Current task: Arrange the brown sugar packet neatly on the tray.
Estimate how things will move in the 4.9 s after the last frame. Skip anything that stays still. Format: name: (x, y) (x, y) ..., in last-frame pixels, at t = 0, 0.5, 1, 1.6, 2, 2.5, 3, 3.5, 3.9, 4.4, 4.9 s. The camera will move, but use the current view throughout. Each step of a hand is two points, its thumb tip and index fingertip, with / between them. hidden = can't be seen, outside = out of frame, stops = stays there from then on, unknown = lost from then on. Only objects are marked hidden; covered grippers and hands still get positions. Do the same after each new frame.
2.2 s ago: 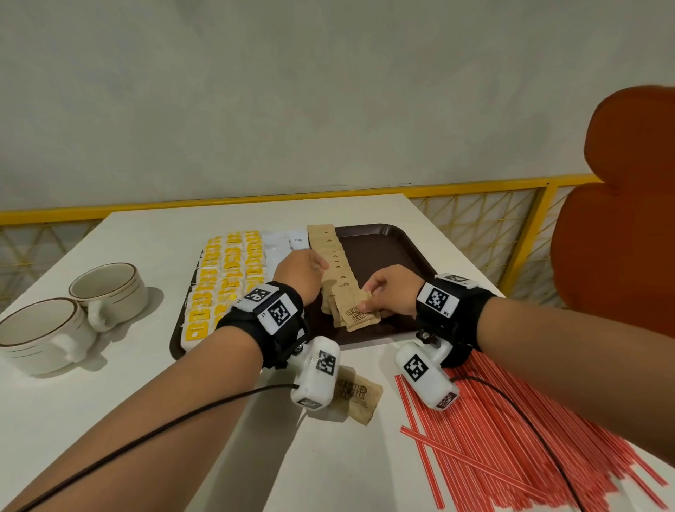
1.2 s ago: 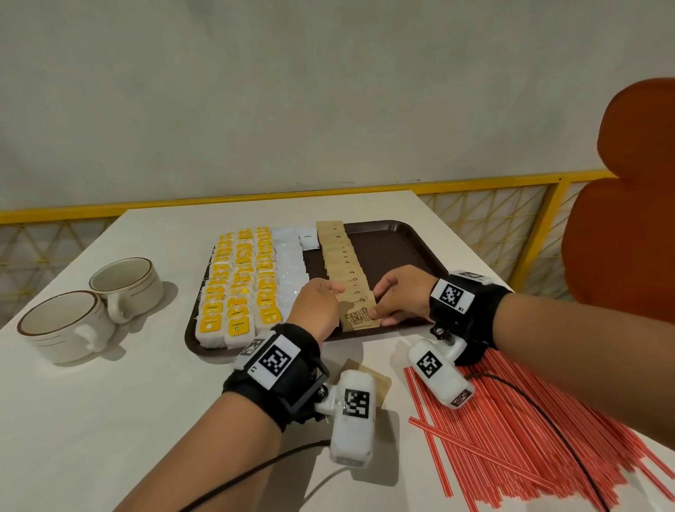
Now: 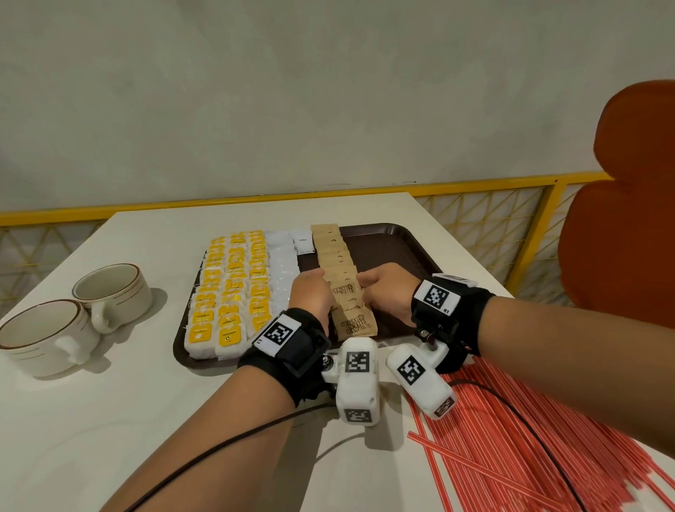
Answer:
small stack of brown sugar packets: (352, 314) (354, 308) (350, 299) (349, 317) (350, 317) (351, 316) (348, 314) (348, 310) (348, 314) (346, 312) (350, 318)
brown sugar packet: (369, 400) (369, 400) (369, 400) (369, 400) (369, 400) (369, 400) (369, 400) (369, 400) (369, 400) (369, 400) (353, 412)
left hand: (319, 280)/(331, 268) (322, 274)/(321, 262) (318, 261)/(318, 256) (314, 292)/(324, 275) (317, 290)/(326, 273) (315, 294)/(321, 271) (313, 310)/(318, 288) (314, 305)/(316, 281) (314, 311)/(317, 286) (318, 303)/(318, 280) (275, 298)/(296, 290)
right hand: (363, 300)/(351, 280) (361, 290)/(340, 284) (353, 287)/(340, 273) (361, 312)/(352, 305) (356, 310)/(351, 287) (374, 305)/(363, 287) (375, 329)/(357, 315) (375, 320)/(359, 306) (379, 330)/(356, 309) (361, 329)/(354, 318) (352, 410)/(345, 367)

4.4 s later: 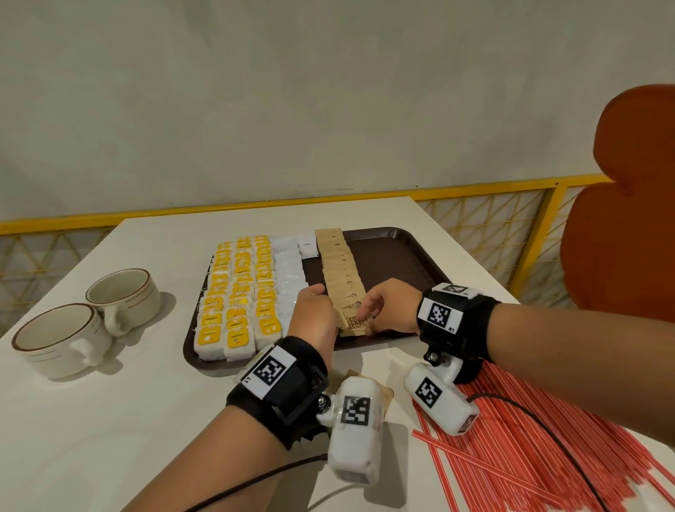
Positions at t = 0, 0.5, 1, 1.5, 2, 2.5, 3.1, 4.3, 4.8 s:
brown sugar packet: (378, 393) (360, 400) (372, 296) (378, 312) (366, 323) stops
brown sugar packet: hidden (292, 322) (304, 327) (348, 318) (346, 325) hidden hidden hidden hidden
left hand: (323, 305)/(323, 283) (282, 300)/(302, 292) (301, 312)/(301, 303) (349, 292)/(350, 289) (335, 288)/(344, 289) (329, 287)/(347, 293) (328, 267)/(348, 277) (320, 223)/(331, 257) unknown
right hand: (365, 331)/(358, 320) (357, 409)/(350, 368) (371, 291)/(363, 286) (382, 304)/(384, 297) (363, 322)/(366, 314) (361, 325)/(373, 304) (356, 317)/(344, 301) (356, 283)/(348, 276) (363, 276)/(354, 270)

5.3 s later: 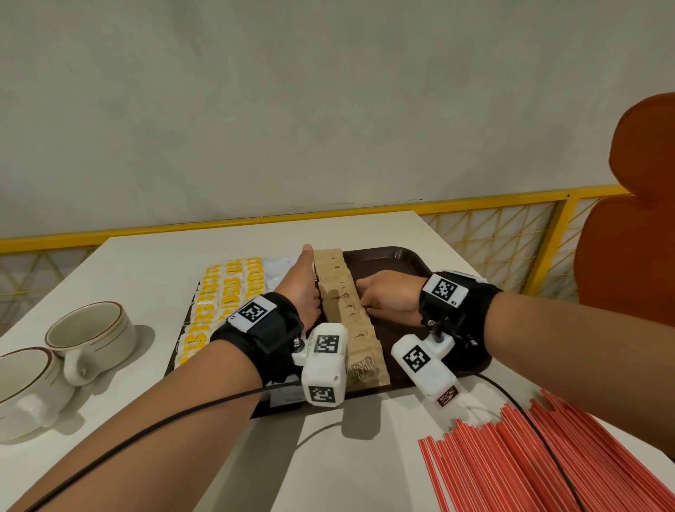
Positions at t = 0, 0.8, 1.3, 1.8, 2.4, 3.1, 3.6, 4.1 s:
left hand: (313, 245)/(327, 273) (317, 257)/(329, 283) (315, 260)/(329, 278) (323, 271)/(332, 292) (323, 275)/(332, 290) (327, 284)/(333, 295) (328, 293)/(336, 302) (317, 273)/(336, 296)
right hand: (364, 309)/(354, 303) (363, 322)/(363, 313) (368, 321)/(359, 315) (385, 332)/(366, 324) (376, 334)/(346, 325) (377, 349)/(341, 336) (389, 350)/(366, 343) (385, 314)/(371, 306)

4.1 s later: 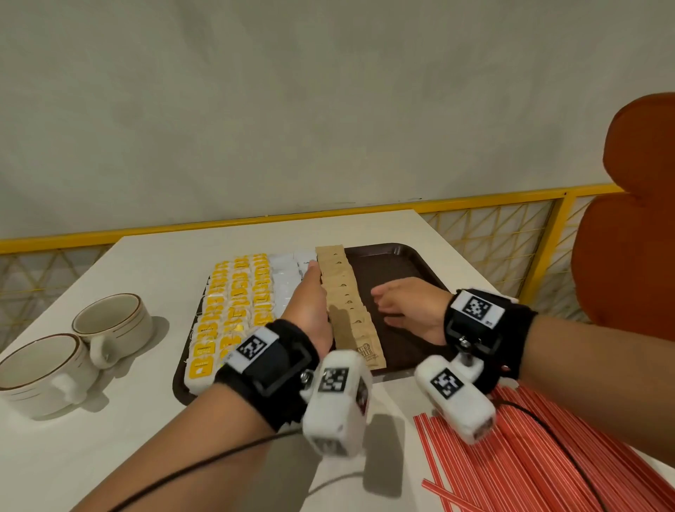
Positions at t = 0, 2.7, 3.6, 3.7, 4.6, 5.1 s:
left hand: (319, 264)/(338, 287) (315, 233)/(333, 260) (312, 226)/(315, 258) (308, 227)/(314, 257) (330, 275)/(362, 301) (329, 287)/(351, 299)
right hand: (384, 304)/(370, 297) (353, 287)/(349, 283) (357, 275)/(353, 275) (356, 272)/(355, 273) (360, 310)/(360, 310) (365, 330)/(363, 332)

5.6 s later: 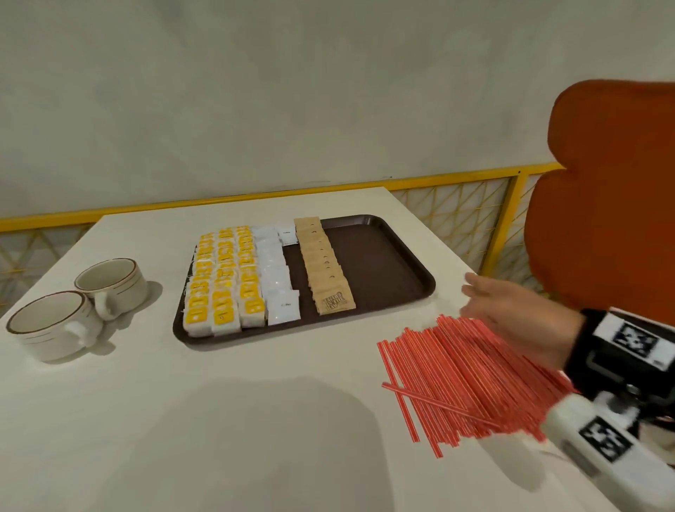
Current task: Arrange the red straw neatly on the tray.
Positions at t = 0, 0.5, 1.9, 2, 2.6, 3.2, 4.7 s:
bundle of red straws: (496, 372) hidden hidden hidden (272, 343) (280, 390) (271, 427)

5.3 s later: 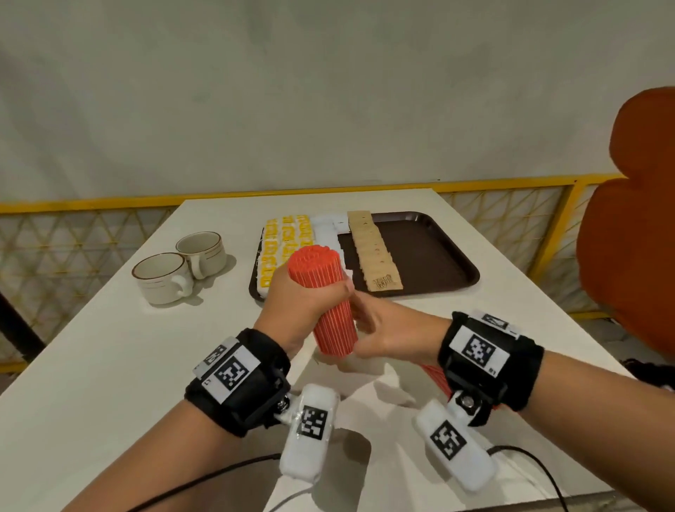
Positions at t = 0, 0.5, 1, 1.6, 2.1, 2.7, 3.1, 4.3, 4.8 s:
bundle of red straws: (326, 302) (385, 210) (415, 219) (421, 217) (421, 224) (419, 226) (411, 223) stops
left hand: (353, 284)/(344, 271) (416, 197)/(404, 195) (423, 214)/(415, 224) (425, 217)/(421, 225) (412, 217)/(411, 222) (398, 221)/(399, 227) (392, 198)/(389, 220) (391, 192)/(389, 220) (395, 197)/(399, 216)
right hand: (342, 354)/(317, 308) (364, 254)/(371, 238) (405, 238)/(406, 244) (413, 230)/(419, 230) (417, 230)/(430, 224) (435, 223)/(426, 221) (407, 242)/(402, 247) (426, 241)/(412, 245) (429, 242)/(417, 244)

